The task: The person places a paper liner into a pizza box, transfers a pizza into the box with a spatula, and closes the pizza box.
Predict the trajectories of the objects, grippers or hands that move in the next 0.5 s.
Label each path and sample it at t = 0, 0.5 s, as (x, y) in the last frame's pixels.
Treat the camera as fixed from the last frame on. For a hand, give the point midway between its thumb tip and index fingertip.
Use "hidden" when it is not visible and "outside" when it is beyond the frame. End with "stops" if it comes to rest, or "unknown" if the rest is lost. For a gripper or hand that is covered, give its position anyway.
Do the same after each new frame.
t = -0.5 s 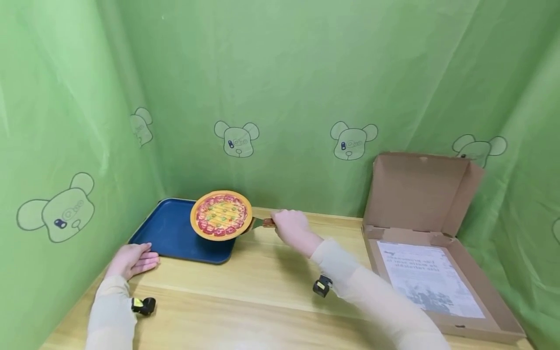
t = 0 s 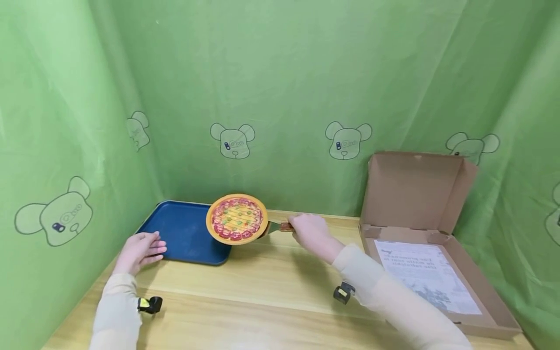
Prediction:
metal spatula with wooden handle: (272, 227) (290, 230)
round toy pizza: (237, 219) (254, 220)
left hand: (178, 234) (194, 222)
right hand: (307, 229) (327, 233)

